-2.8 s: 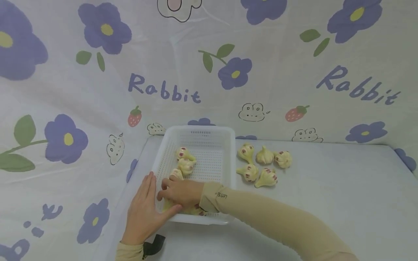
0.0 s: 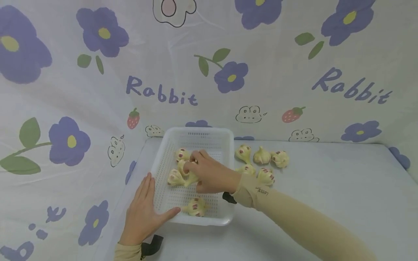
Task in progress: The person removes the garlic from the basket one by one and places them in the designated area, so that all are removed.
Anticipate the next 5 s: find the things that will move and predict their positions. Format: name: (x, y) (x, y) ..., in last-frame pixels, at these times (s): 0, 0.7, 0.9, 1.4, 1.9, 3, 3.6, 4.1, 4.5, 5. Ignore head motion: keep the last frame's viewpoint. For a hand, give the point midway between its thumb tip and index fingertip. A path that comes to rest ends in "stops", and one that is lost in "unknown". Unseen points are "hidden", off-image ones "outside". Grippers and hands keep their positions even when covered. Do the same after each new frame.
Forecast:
garlic bulb with purple marks: (193, 176) (220, 173) (224, 172) (247, 170) (268, 171) (287, 177) (284, 183) stops
right hand: (199, 173) (222, 169) (226, 169) (244, 167) (264, 168) (280, 173) (278, 178) stops

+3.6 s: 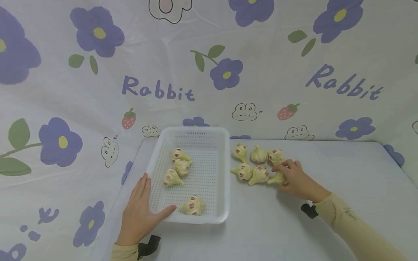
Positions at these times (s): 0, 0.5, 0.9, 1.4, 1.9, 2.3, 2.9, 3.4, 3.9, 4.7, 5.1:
right hand: (274, 175) (272, 175) (272, 175) (273, 173) (275, 166) (271, 165) (252, 164) (235, 164) (220, 167) (200, 176) (192, 183)

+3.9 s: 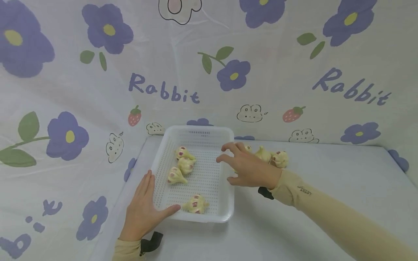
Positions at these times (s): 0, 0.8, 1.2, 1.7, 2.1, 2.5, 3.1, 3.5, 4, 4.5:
garlic bulb with purple marks: (197, 204) (197, 204) (197, 204) (197, 204) (195, 205) (192, 202) (190, 201) (191, 200) (189, 197) (190, 185)
right hand: (225, 167) (204, 176) (196, 182) (193, 190) (194, 196) (194, 196) (192, 197) (193, 198) (192, 195) (192, 185)

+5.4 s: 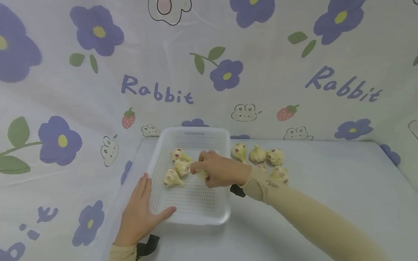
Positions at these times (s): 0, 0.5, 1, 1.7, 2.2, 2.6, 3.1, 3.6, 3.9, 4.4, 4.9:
garlic bulb with purple marks: (204, 173) (219, 171) (231, 169) (245, 176) (242, 188) (240, 193) (239, 194) (239, 194) (239, 193) (240, 192) (244, 190)
right hand: (206, 174) (219, 171) (229, 169) (242, 174) (240, 184) (238, 188) (238, 190) (238, 189) (238, 187) (238, 186) (242, 178)

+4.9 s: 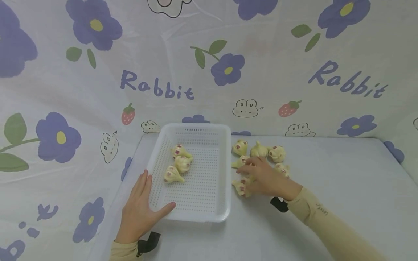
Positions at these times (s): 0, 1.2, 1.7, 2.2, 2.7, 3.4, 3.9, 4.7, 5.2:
right hand: (243, 175) (238, 163) (232, 161) (223, 161) (205, 164) (186, 171) (180, 173) (175, 177) (174, 179)

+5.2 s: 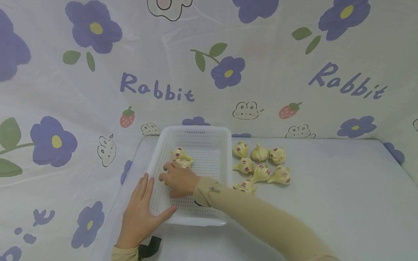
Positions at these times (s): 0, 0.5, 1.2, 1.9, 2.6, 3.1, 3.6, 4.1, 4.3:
garlic bulb with purple marks: (171, 179) (171, 181) (172, 184) (171, 185) (171, 184) (172, 182) (175, 179) (181, 178) (184, 175)
right hand: (174, 181) (175, 183) (177, 185) (178, 187) (178, 185) (177, 181) (181, 176) (186, 174) (189, 173)

